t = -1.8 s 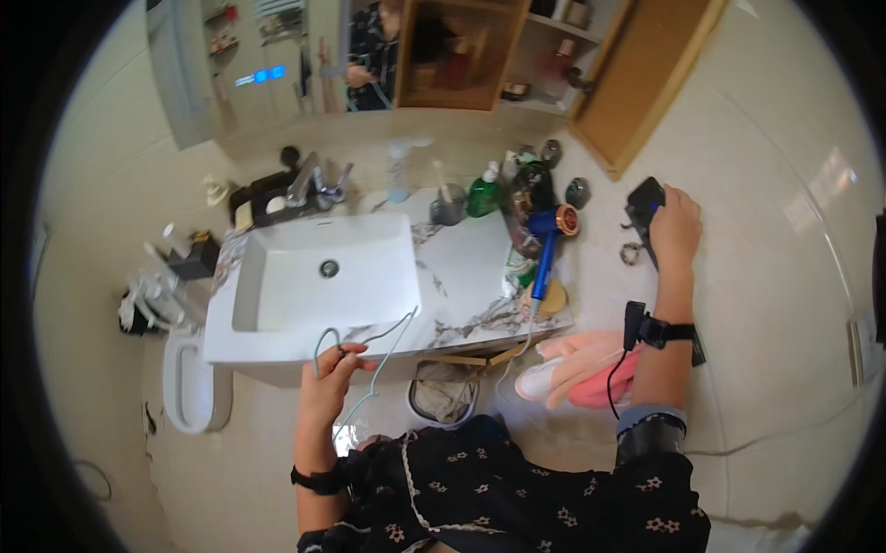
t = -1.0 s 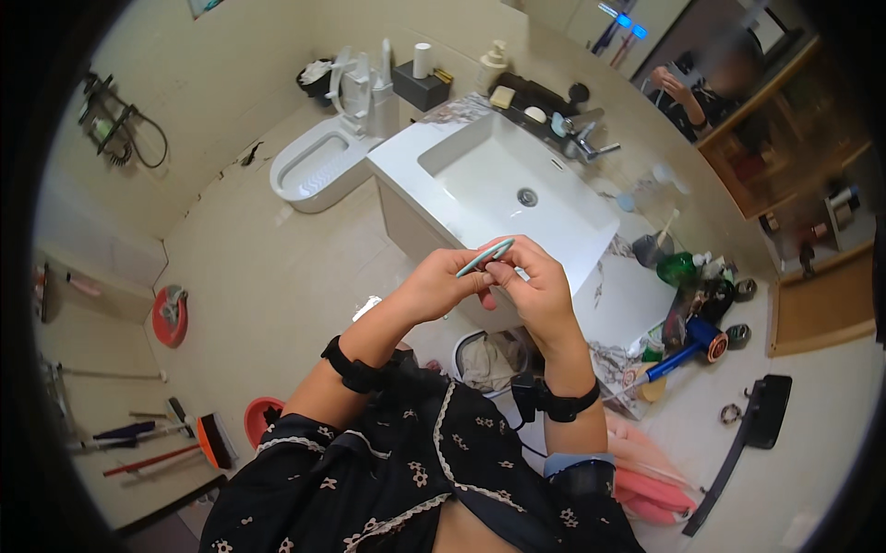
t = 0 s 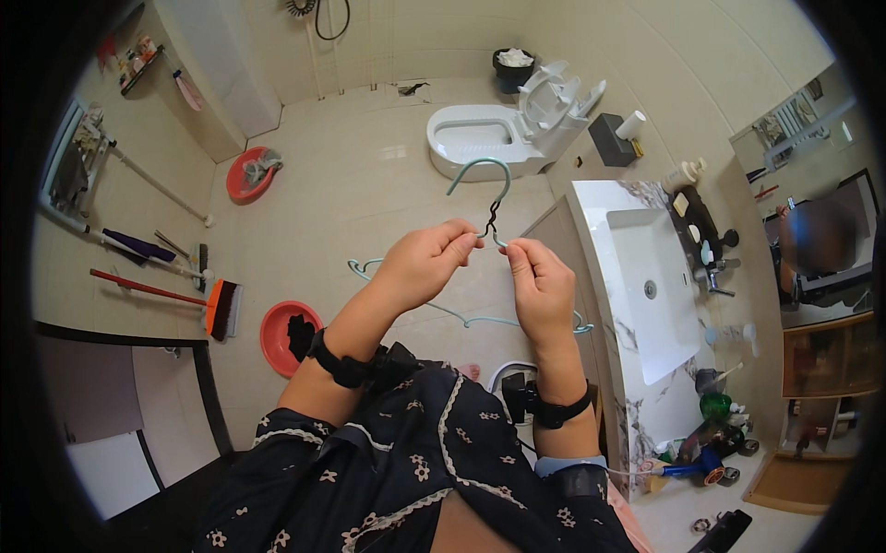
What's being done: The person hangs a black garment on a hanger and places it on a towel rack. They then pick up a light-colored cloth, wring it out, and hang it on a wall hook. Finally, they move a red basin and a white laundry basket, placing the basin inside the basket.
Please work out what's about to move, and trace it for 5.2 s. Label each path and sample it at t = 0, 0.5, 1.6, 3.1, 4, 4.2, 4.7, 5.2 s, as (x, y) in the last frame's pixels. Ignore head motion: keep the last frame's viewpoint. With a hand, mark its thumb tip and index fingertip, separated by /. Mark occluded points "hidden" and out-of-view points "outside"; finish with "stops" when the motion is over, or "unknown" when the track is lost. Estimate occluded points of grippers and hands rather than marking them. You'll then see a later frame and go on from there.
light blue wire hanger: (473, 276) (377, 278) (331, 291) (322, 316) (254, 284) (260, 244) (261, 223) (259, 205)
left hand: (472, 237)/(474, 251) (373, 236)/(381, 252) (322, 237)/(351, 233) (344, 272)/(357, 278) (331, 253)/(338, 247) (329, 255)/(338, 242) (317, 246)/(329, 232) (319, 239)/(324, 234)
right hand: (512, 247)/(509, 248) (404, 241)/(407, 242) unknown

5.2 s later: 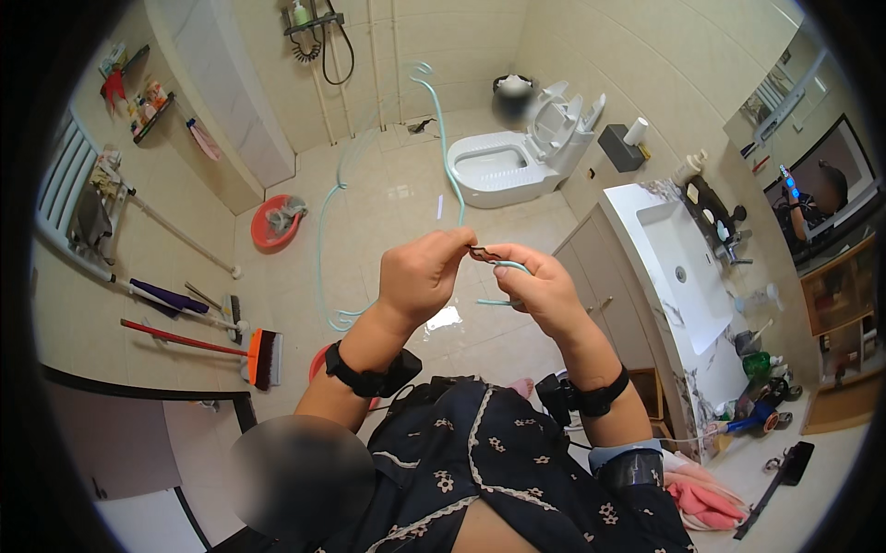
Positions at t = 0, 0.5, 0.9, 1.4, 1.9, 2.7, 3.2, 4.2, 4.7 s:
light blue wire hanger: (395, 218) (395, 212) (392, 224) (372, 200) (374, 214) (384, 240) (401, 227) (424, 301) (414, 280)
left hand: (463, 246)/(472, 240) (474, 272)/(479, 268) (481, 290)/(483, 287) (472, 285)/(477, 287) (483, 267)/(480, 268) (486, 260)/(485, 263) (491, 270)/(499, 247) (397, 276)/(406, 271) (393, 285)/(384, 275)
right hand: (499, 272)/(478, 253) (517, 291)/(493, 267) (519, 300)/(500, 289) (508, 296)/(518, 300) (508, 278)/(531, 284) (508, 269)/(513, 262) (532, 263)/(517, 264) (482, 236)/(458, 248) (412, 259)/(410, 263)

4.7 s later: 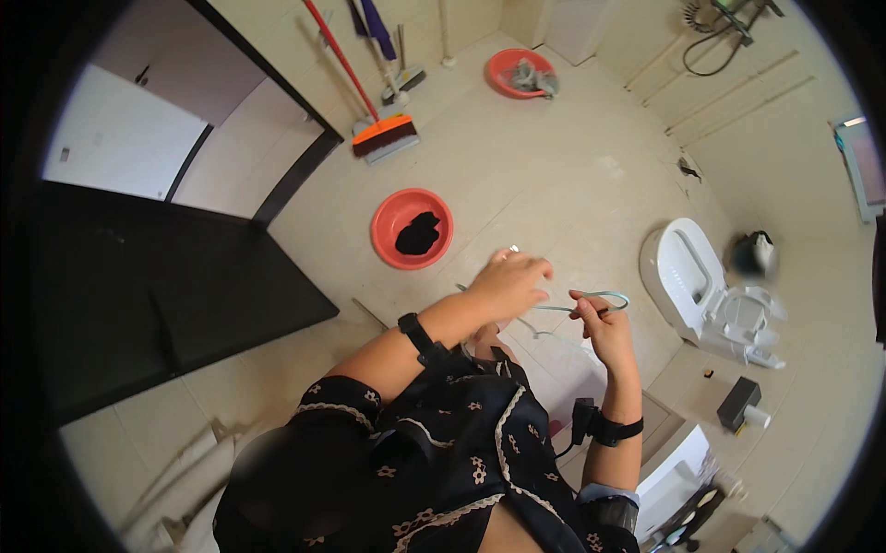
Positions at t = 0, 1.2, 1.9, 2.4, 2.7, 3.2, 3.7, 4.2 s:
light blue wire hanger: (556, 312) (540, 283) (525, 279) (512, 223) (511, 187) (588, 184) (670, 254) (642, 228)
black garment: (418, 234) (419, 230) (421, 241) (394, 207) (412, 177) (514, 189) (603, 214) (612, 192)
left hand: (541, 293)/(547, 275) (416, 245)/(413, 241) (415, 249)/(410, 244) (397, 220)/(398, 212) (382, 206)/(386, 193) (520, 179)/(534, 163) (641, 177)/(658, 155) (716, 217)/(737, 197)
right hand: (579, 302)/(573, 296) (549, 288)/(548, 295) (534, 287)/(533, 291) (523, 237)/(524, 246) (521, 214)/(522, 213) (558, 245)/(574, 195) (656, 267)/(667, 261) (617, 236)/(641, 211)

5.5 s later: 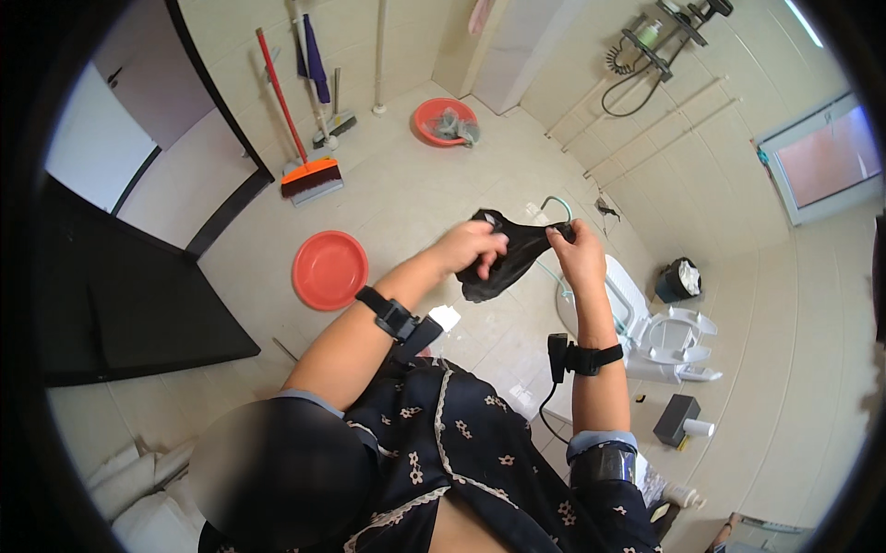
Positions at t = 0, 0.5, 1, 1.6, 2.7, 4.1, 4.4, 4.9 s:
light blue wire hanger: (561, 270) (568, 284) (566, 322) (579, 352) (555, 495) outside outside outside
black garment: (504, 256) (483, 270) (472, 269) (440, 212) (475, 302) (533, 460) (561, 488) (622, 490)
left hand: (500, 238)/(499, 249) (497, 234)/(501, 255) (470, 193)/(490, 204) (382, 69)/(443, 109) (476, 251)/(473, 258) (565, 420)/(559, 420) (597, 455)/(591, 454) outside/(697, 542)
right hand: (551, 231)/(564, 235) (532, 260)/(538, 251) (566, 294)/(570, 283) (601, 334)/(597, 333) (569, 515)/(570, 509) outside outside (527, 459)/(588, 451)

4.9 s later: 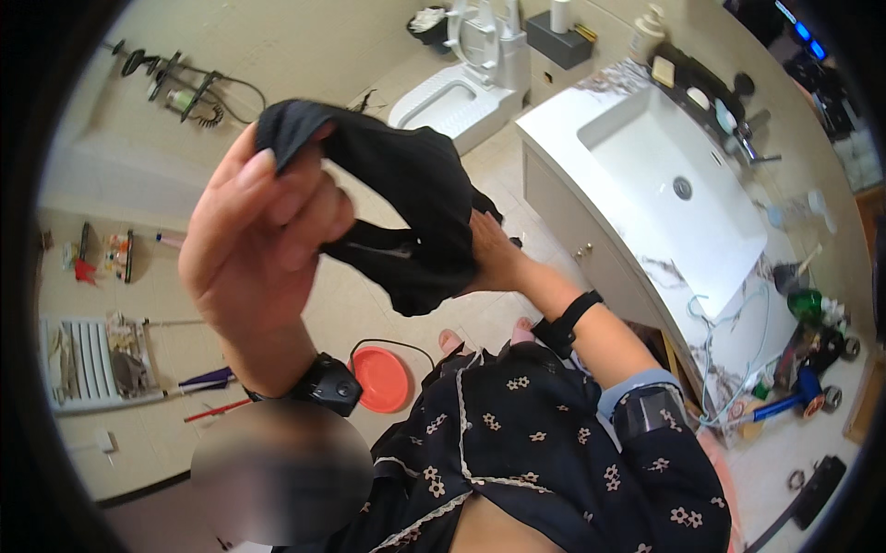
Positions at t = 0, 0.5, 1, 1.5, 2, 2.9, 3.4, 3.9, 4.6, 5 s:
black garment: (408, 207) (381, 238) (445, 233) (445, 273) (594, 238) (690, 214) (679, 202) (693, 169) (693, 181) (691, 182)
left hand: (254, 157)/(326, 116) (241, 306)/(266, 275) (388, 278)/(390, 278) (402, 249)/(454, 230) (512, 211)/(554, 205) (707, 226)/(682, 220) (693, 209)/(670, 201) (688, 152)/(706, 187) (696, 196)/(686, 189) (692, 189)/(687, 186)
right hand: (456, 280)/(462, 201) (479, 185)/(478, 170) (471, 198)/(470, 176) (484, 298)/(452, 267) (684, 241)/(666, 212) (714, 184)/(710, 188) (690, 179)/(702, 195) (749, 168)/(709, 147) (703, 153)/(700, 159) (703, 158)/(704, 162)

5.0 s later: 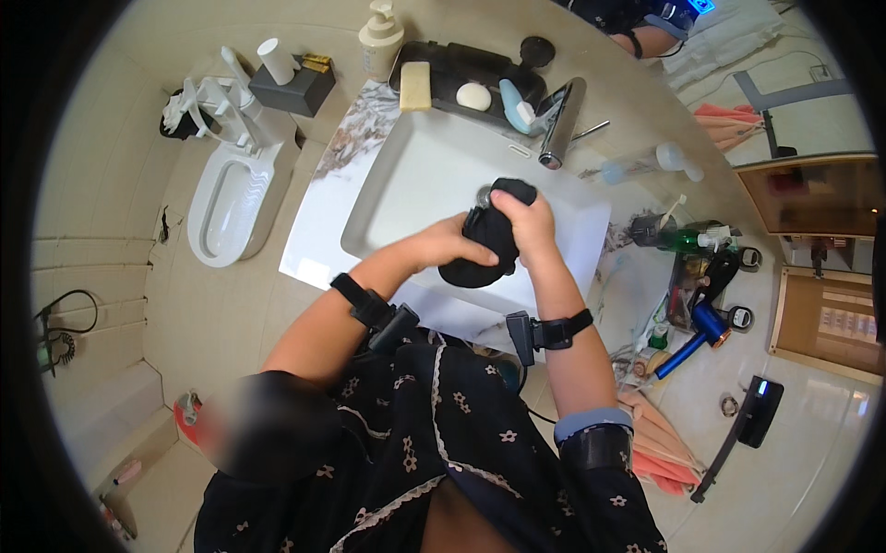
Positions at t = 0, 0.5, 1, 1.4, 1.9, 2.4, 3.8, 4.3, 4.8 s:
black garment: (489, 235) (471, 212) (518, 223) (537, 235) (516, 257) (464, 244) (493, 238) (480, 229) (463, 194)
left hand: (492, 260)/(487, 233) (421, 168)/(493, 195) (469, 185)/(495, 179) (527, 248)/(535, 206) (511, 313)/(523, 300) (474, 330)/(476, 315) (454, 254)/(475, 199) (435, 170)/(478, 208) (434, 164)/(461, 189)
right hand: (496, 194)/(499, 191) (465, 198)/(493, 173) (590, 212)/(573, 203) (561, 208)/(540, 203) (501, 204)/(495, 215) (445, 227)/(446, 224) (512, 189)/(505, 185) (505, 200)/(509, 195) (418, 229)/(416, 222)

